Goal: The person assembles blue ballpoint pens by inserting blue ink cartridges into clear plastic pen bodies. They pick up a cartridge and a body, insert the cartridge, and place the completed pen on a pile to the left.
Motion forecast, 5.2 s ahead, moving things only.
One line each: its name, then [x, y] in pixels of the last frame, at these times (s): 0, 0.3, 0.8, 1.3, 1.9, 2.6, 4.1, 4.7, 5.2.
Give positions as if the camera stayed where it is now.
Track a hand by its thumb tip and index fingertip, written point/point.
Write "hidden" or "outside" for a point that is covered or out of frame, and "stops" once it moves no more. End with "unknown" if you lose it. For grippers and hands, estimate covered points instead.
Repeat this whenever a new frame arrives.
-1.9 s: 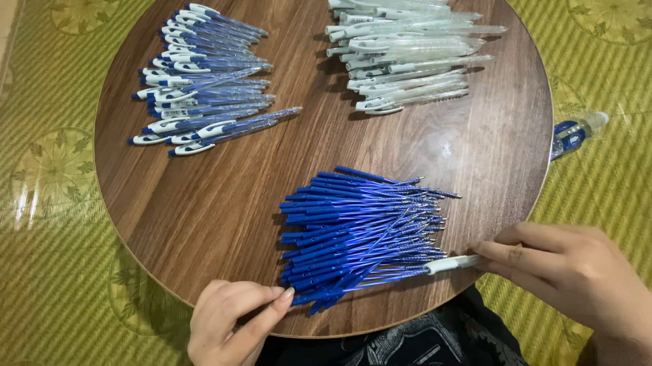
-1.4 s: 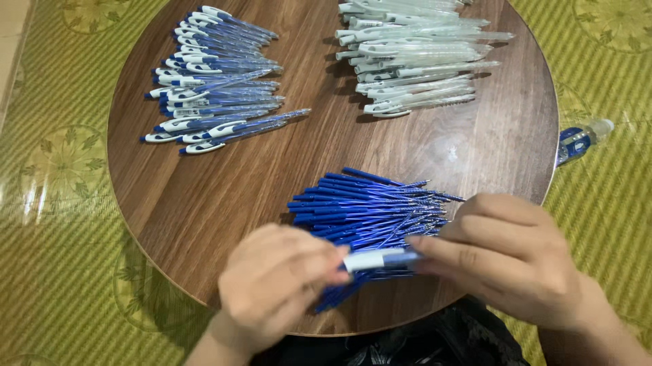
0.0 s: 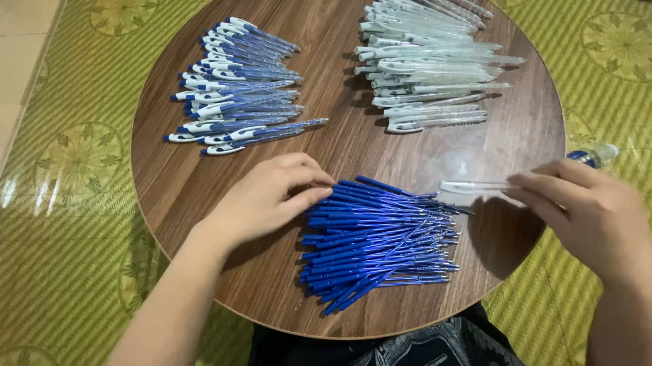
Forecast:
clear pen body with white clip: [489, 187] [499, 204] [488, 202] [452, 191] [418, 190] [392, 171] [233, 87] hidden hidden
blue ink cartridge: [385, 193] [389, 193] [389, 195] [386, 193] [386, 190] [390, 171] [235, 87] hidden hidden
assembled blue pen with white clip: [277, 129] [277, 129] [277, 129] [277, 129] [277, 129] [277, 129] [277, 129] [282, 129] [252, 125]
left hand: [326, 194]/[333, 188] [334, 197]/[337, 198] [333, 197]/[338, 197] [328, 195]/[335, 192] [329, 198]/[337, 188] [349, 155]/[345, 167] [169, 74]/[171, 89] [271, 119]/[219, 77] [237, 113]/[220, 74]
right hand: [512, 192]/[514, 181] [527, 210]/[526, 200] [514, 206]/[514, 198] [480, 193]/[479, 183] [440, 190]/[445, 183] [412, 180]/[428, 175] [465, 150]/[466, 126] [466, 158]/[463, 138] [475, 155]/[473, 133]

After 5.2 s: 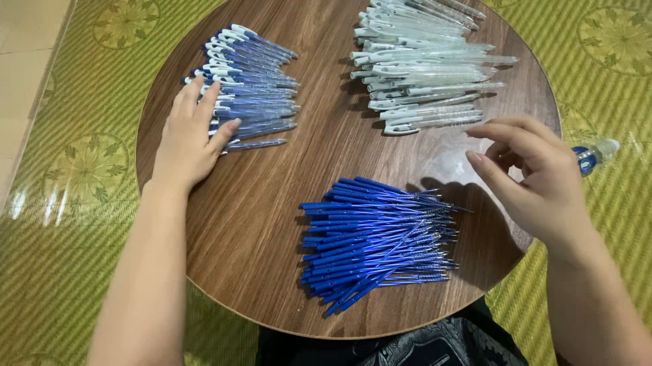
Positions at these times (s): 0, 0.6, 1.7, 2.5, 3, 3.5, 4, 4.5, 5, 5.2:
clear pen body with white clip: hidden [440, 144] [495, 199] [462, 188] [467, 182] [416, 188] [375, 182] [240, 87] hidden hidden
blue ink cartridge: hidden hidden [370, 195] [369, 197] [367, 194] [368, 195] [373, 182] [242, 87] hidden hidden
clear pen body with white clip: hidden hidden [435, 123] [435, 123] [435, 123] [435, 123] [435, 123] [435, 126] [475, 161] [489, 177]
left hand: [235, 120]/[217, 83] [268, 126]/[269, 111] [311, 211]/[312, 208] [311, 211]/[311, 208] [310, 210]/[311, 207] [318, 206]/[320, 201] [315, 156]/[316, 176] [181, 71]/[185, 85] [302, 152]/[304, 152] [334, 190]/[338, 185]
right hand: [470, 154]/[467, 132] [452, 151]/[456, 147] [522, 210]/[503, 197] [505, 202]/[467, 182] [496, 193]/[472, 176] [457, 194]/[424, 176] [386, 191]/[394, 164] [450, 127]/[447, 122] [490, 164]/[485, 156] [510, 180]/[501, 174]

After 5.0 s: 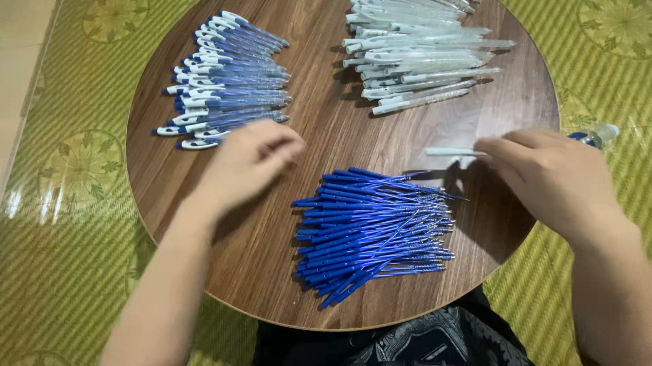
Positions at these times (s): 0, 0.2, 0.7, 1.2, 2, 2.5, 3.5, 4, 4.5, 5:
clear pen body with white clip: [473, 153] [488, 169] [496, 187] [408, 170] [320, 137] [235, 93] hidden hidden hidden hidden
blue ink cartridge: [399, 183] [399, 184] [397, 183] [382, 173] [317, 137] [237, 93] hidden hidden hidden hidden
clear pen body with white clip: [421, 102] [421, 102] [421, 102] [421, 102] [421, 102] [424, 110] [473, 193] [454, 196] [453, 202] [472, 204]
blue ink cartridge: hidden hidden hidden hidden hidden hidden hidden hidden [373, 259] [374, 237]
left hand: [295, 146]/[298, 147] [328, 186]/[333, 180] [328, 180]/[340, 169] [329, 182]/[336, 177] [257, 119]/[264, 131] [181, 79]/[181, 89] [309, 207]/[313, 201] [322, 310]/[302, 290] [334, 301]/[325, 295] [330, 260]/[328, 266]
right hand: [488, 156]/[483, 147] [508, 171]/[499, 165] [516, 192]/[508, 183] [445, 180]/[418, 166] [346, 148]/[344, 129] [447, 110]/[440, 107] [499, 193]/[490, 186] [479, 194]/[473, 187] [478, 200]/[468, 193] [499, 203]/[479, 198]

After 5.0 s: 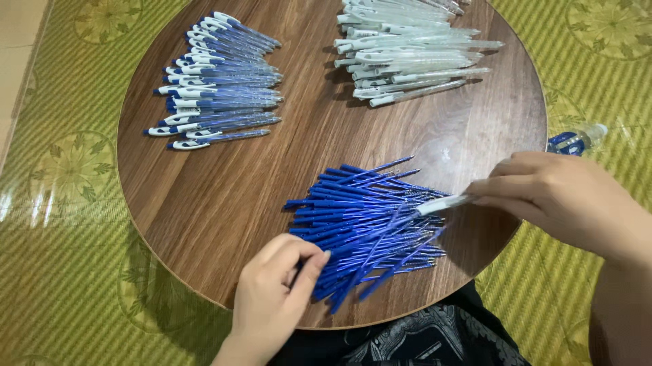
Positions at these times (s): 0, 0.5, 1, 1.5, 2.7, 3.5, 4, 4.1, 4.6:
clear pen body with white clip: [463, 199] [459, 182] [443, 187] [449, 195] [253, 142] [236, 161] stops
blue ink cartridge: [367, 233] [360, 217] [374, 209] [382, 214] [253, 142] [238, 160] stops
clear pen body with white clip: [418, 94] [418, 94] [418, 94] [418, 94] [418, 94] [443, 110] [441, 117] [448, 123] [389, 149]
left hand: [323, 255]/[321, 262] [301, 238]/[302, 240] [322, 229]/[332, 211] [320, 229]/[333, 217] [196, 141]/[194, 149] [193, 169]/[188, 164] [390, 327]/[343, 325] [383, 322]/[349, 325] [369, 317]/[350, 329]
right hand: [489, 198]/[470, 194] [472, 184]/[468, 177] [457, 194]/[456, 177] [468, 199]/[462, 188] [431, 106]/[418, 92] [449, 114]/[443, 105] [450, 122]/[448, 110] [458, 132]/[453, 115] [409, 157]/[391, 150]

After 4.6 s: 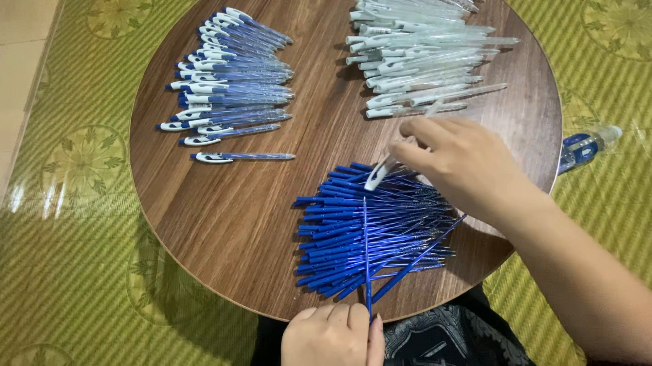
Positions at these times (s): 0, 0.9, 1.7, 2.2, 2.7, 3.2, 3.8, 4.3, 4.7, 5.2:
clear pen body with white clip: [244, 158] [244, 158] [244, 158] [244, 158] [247, 144] stops
blue ink cartridge: [247, 158] [247, 158] [247, 158] [247, 158] [249, 144] [250, 145] [250, 145] [250, 145] [250, 145] hidden
clear pen body with white clip: [401, 148] [414, 214] [319, 129] [237, 125] hidden hidden hidden hidden hidden hidden
blue ink cartridge: [368, 268] [376, 241] [317, 129] [239, 125] hidden hidden hidden hidden hidden hidden
clear pen body with white clip: [416, 110] [416, 110] [416, 110] [416, 110] [416, 110] [445, 121] [521, 185] [497, 223] [425, 255] [286, 120]
blue ink cartridge: [419, 258] [419, 258] [419, 258] [419, 258] [419, 258] [419, 258] [424, 260] [436, 268] [418, 255] [286, 120]
left hand: [377, 317]/[357, 329] [334, 273]/[327, 260] [251, 129]/[254, 131] [194, 131]/[185, 131] [237, 149]/[217, 115] [311, 227]/[310, 213] [384, 303]/[373, 291] [390, 302]/[382, 301] [360, 260]/[362, 265] [216, 121]/[226, 142]
right hand: [421, 157]/[403, 150] [446, 203]/[424, 199] [417, 179]/[424, 142] [479, 157]/[479, 141] [474, 131]/[460, 106] [470, 116]/[474, 136] [539, 179]/[530, 163] [523, 210]/[510, 195] [450, 243]/[466, 241] [432, 140]/[429, 112]

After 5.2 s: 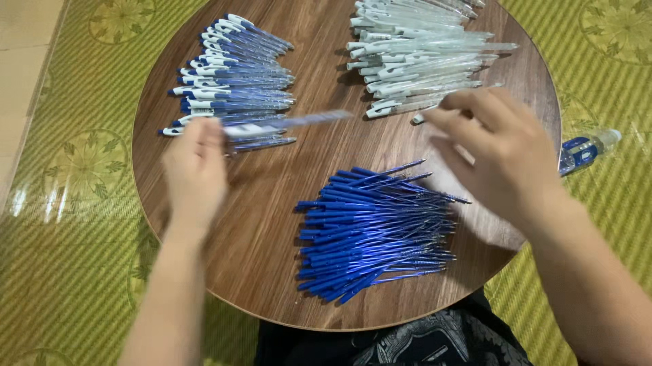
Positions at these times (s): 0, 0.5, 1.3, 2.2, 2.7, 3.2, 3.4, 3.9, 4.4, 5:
clear pen body with white clip: [285, 123] [241, 131] hidden hidden hidden hidden hidden hidden hidden hidden
blue ink cartridge: [285, 123] [243, 131] hidden hidden hidden hidden hidden hidden hidden hidden
clear pen body with white clip: [454, 103] [467, 126] [476, 197] [456, 187] [451, 195] [445, 187] [450, 195] [447, 196] [404, 196] [359, 166]
blue ink cartridge: hidden hidden [362, 205] [358, 214] [355, 219] [354, 219] [355, 218] [356, 217] [354, 206] [357, 166]
left hand: [217, 124]/[226, 144] [187, 127]/[181, 129] [297, 212]/[303, 196] [294, 225]/[300, 219] [290, 236]/[296, 230] [290, 227]/[291, 225] [290, 228]/[289, 229] [290, 229]/[287, 233] [299, 219]/[297, 215] [290, 153]/[300, 165]
right hand: [429, 142]/[426, 115] [478, 133]/[467, 122] [499, 201]/[475, 191] [480, 187]/[462, 181] [479, 192]/[454, 187] [474, 188]/[449, 182] [477, 197]/[452, 191] [484, 194]/[445, 192] [433, 196]/[408, 189] [384, 169]/[381, 151]

